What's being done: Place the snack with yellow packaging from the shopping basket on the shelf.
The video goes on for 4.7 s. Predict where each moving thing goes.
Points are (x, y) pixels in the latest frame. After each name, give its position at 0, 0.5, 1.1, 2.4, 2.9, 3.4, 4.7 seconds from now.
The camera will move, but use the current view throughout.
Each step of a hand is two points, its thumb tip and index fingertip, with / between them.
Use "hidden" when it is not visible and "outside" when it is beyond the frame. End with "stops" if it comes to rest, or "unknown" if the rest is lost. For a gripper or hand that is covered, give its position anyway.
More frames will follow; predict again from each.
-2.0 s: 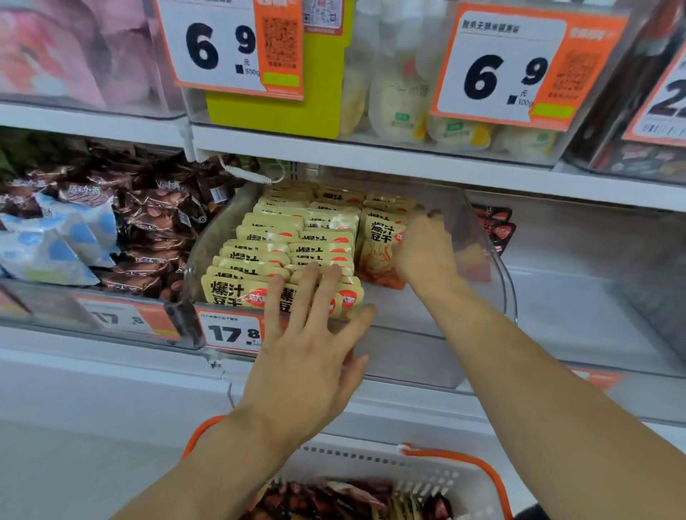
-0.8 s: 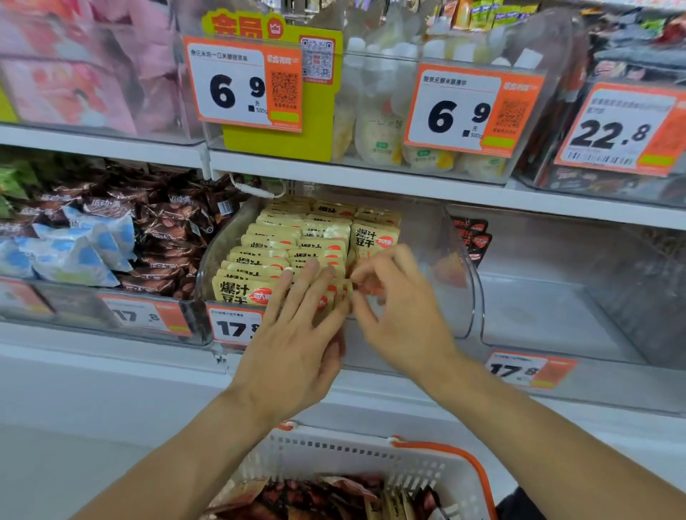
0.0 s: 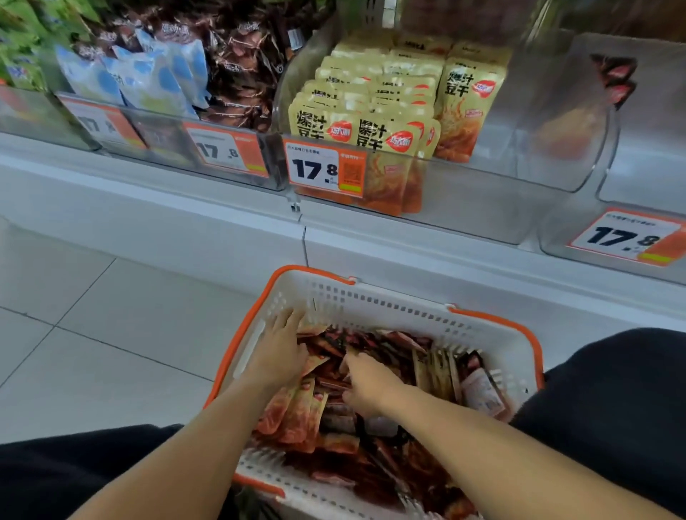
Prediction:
yellow dried tofu snack packet: hidden (324, 353) (319, 343) (474, 114) (460, 116) (466, 113) (466, 113)
yellow dried tofu snack packet: hidden hidden hidden hidden hidden (300, 352) (309, 373)
left hand: (298, 345)/(301, 312) (319, 377)/(314, 385) (320, 336)/(306, 340) (398, 169)/(392, 120) (398, 164)/(393, 119) (349, 200)/(356, 182) (295, 379)/(286, 366)
right hand: (346, 391)/(344, 372) (326, 356)/(346, 341) (328, 333)/(339, 325) (473, 108)/(490, 76) (457, 115)/(494, 66) (406, 183)/(405, 164) (323, 403)/(338, 378)

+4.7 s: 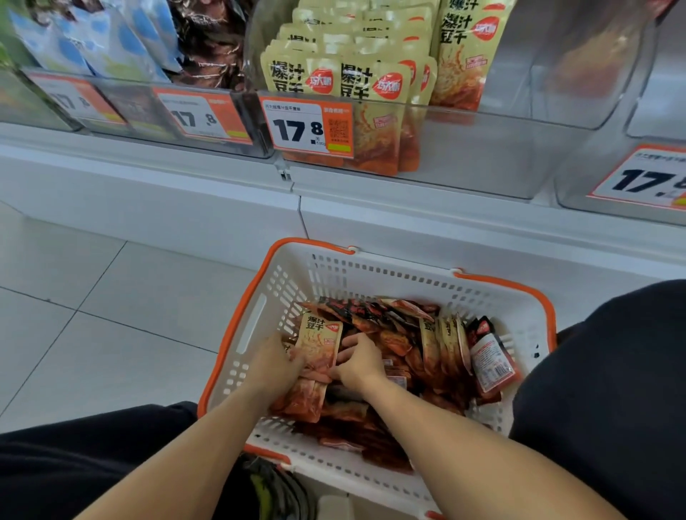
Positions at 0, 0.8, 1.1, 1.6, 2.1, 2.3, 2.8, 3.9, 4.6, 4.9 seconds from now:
yellow dried tofu snack packet: (316, 345) (329, 177) outside (470, 55) (459, 70) (459, 61) (463, 60) (468, 45) stops
yellow dried tofu snack packet: hidden hidden hidden hidden hidden hidden hidden (301, 370) (282, 265) (369, 115)
left hand: (301, 351)/(292, 339) (328, 179)/(337, 172) (379, 67)/(363, 31) (460, 109)/(446, 105) (458, 109)/(419, 122) (447, 110)/(406, 122) (421, 117)/(428, 91) (302, 376)/(288, 357) (292, 252)/(283, 237) (351, 100)/(328, 83)
right hand: (331, 373)/(346, 349) (328, 179)/(333, 159) outside (483, 34)/outside (486, 56)/(487, 5) (493, 49)/outside (486, 47)/outside (321, 366)/(330, 346) (293, 262)/(303, 253) (368, 100)/(378, 72)

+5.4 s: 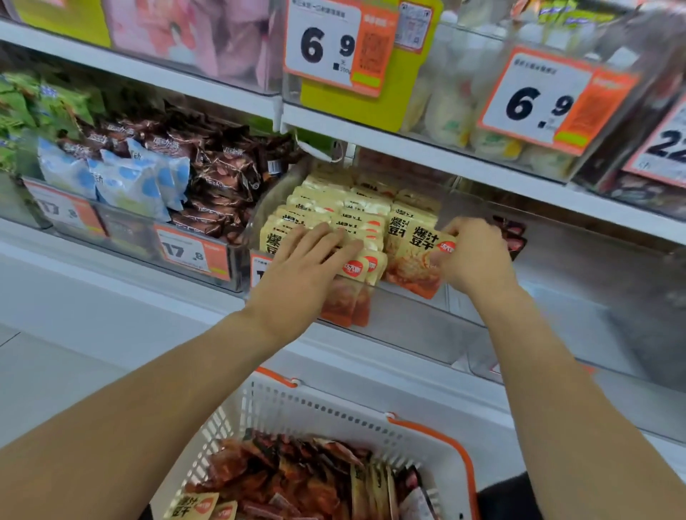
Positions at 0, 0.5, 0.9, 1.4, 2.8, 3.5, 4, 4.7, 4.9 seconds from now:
yellow dried tofu snack packet: (420, 261) (404, 254) (403, 249) (405, 252) (405, 252) hidden hidden hidden hidden
yellow dried tofu snack packet: hidden hidden hidden hidden (283, 340) (400, 250) (397, 253) (401, 253) (405, 254)
left hand: (329, 275)/(352, 245) (336, 272)/(351, 245) (331, 272)/(340, 242) (221, 461)/(206, 462) (287, 352)/(274, 357) (398, 264)/(368, 218) (390, 260)/(375, 222) (399, 257)/(381, 223) (363, 299)/(364, 288)
right hand: (435, 255)/(440, 234) (406, 245)/(426, 221) (422, 233)/(432, 213) (276, 455)/(275, 450) (296, 345)/(319, 325) (426, 245)/(430, 216) (422, 245)/(417, 221) (421, 246)/(427, 218) (398, 289)/(394, 277)

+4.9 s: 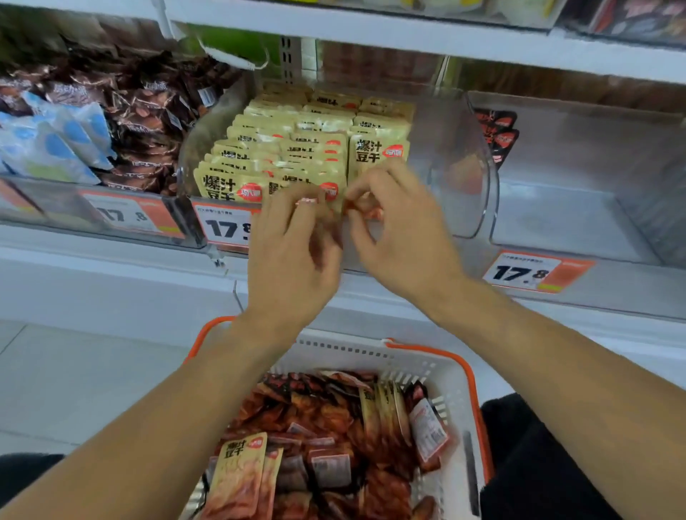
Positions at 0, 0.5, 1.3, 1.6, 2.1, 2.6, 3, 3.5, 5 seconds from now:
yellow dried tofu snack packet: hidden (389, 420) (365, 403) (335, 318) (403, 147) (376, 177) (370, 179) stops
yellow dried tofu snack packet: hidden hidden hidden (378, 406) (378, 406) (378, 406) (378, 406) (378, 406) (361, 357)
left hand: (322, 231)/(322, 219) (372, 414)/(376, 412) (353, 401)/(343, 403) (331, 327)/(329, 326) (340, 186)/(327, 159) (332, 214)/(324, 177) (332, 213)/(322, 177) (324, 209)/(310, 178) (363, 355)/(356, 352)
right hand: (360, 213)/(352, 199) (409, 440)/(403, 432) (385, 406)/(383, 402) (354, 328)/(367, 280) (418, 135)/(426, 93) (395, 164)/(384, 141) (388, 173)/(377, 136) (374, 144)/(375, 125) (379, 366)/(389, 338)

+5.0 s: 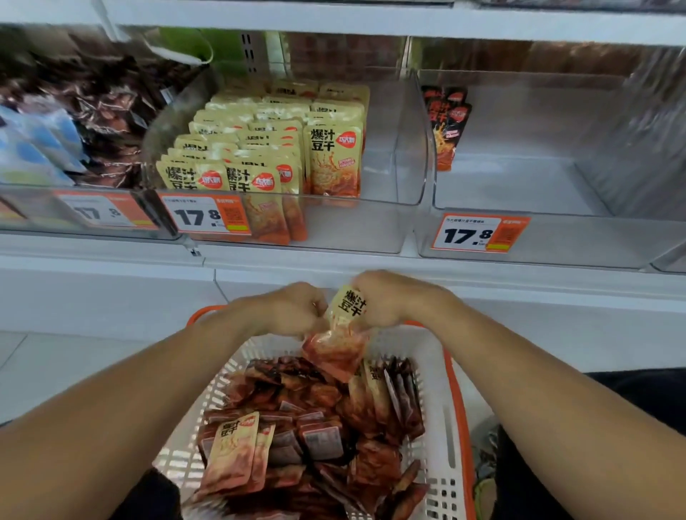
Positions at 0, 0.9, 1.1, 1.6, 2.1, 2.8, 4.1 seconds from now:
yellow dried tofu snack packet: (340, 332) (343, 170) (334, 167) (329, 163) (333, 134) stops
yellow dried tofu snack packet: hidden hidden hidden hidden hidden (372, 384) (339, 123)
left hand: (334, 325)/(327, 323) (278, 186)/(271, 155) (277, 186)/(271, 155) (276, 188)/(272, 155) (357, 331)/(360, 330) (375, 397)/(369, 403) (269, 173)/(264, 141)
right hand: (349, 334)/(359, 309) (343, 154)/(347, 130) (347, 151)/(336, 129) (333, 132)/(335, 97) (398, 363)/(392, 353) (399, 425)/(386, 406) (343, 136)/(367, 103)

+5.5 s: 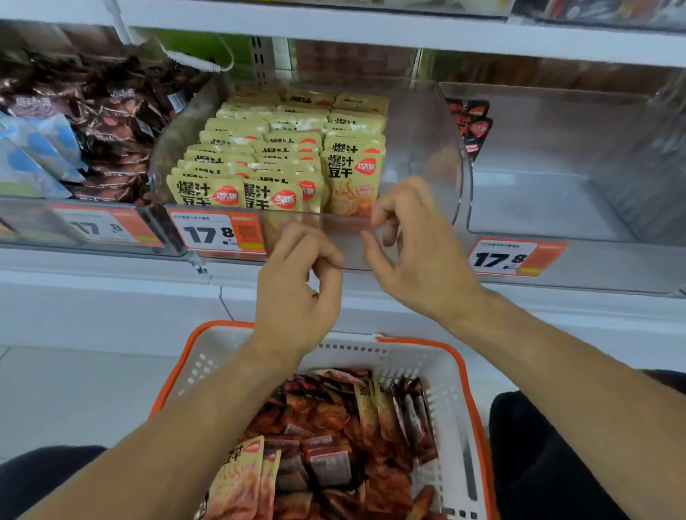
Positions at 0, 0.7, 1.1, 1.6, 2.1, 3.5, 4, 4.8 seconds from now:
yellow dried tofu snack packet: hidden (378, 403) (375, 409) (331, 345) (370, 230) (351, 183) stops
yellow dried tofu snack packet: hidden hidden hidden (368, 416) (368, 416) (368, 416) (368, 416) (366, 402)
left hand: (324, 258)/(335, 261) (392, 409)/(382, 412) (376, 425)/(373, 441) (317, 348)/(313, 347) (322, 253)/(324, 237) (310, 205)/(309, 194) (366, 382)/(361, 390) (391, 425)/(380, 442)
right hand: (370, 231)/(378, 221) (430, 433)/(397, 386) (426, 441)/(397, 397) (358, 348)/(362, 326) (384, 208)/(387, 193) (360, 174)/(352, 169) (413, 411)/(398, 394) (408, 440)/(392, 426)

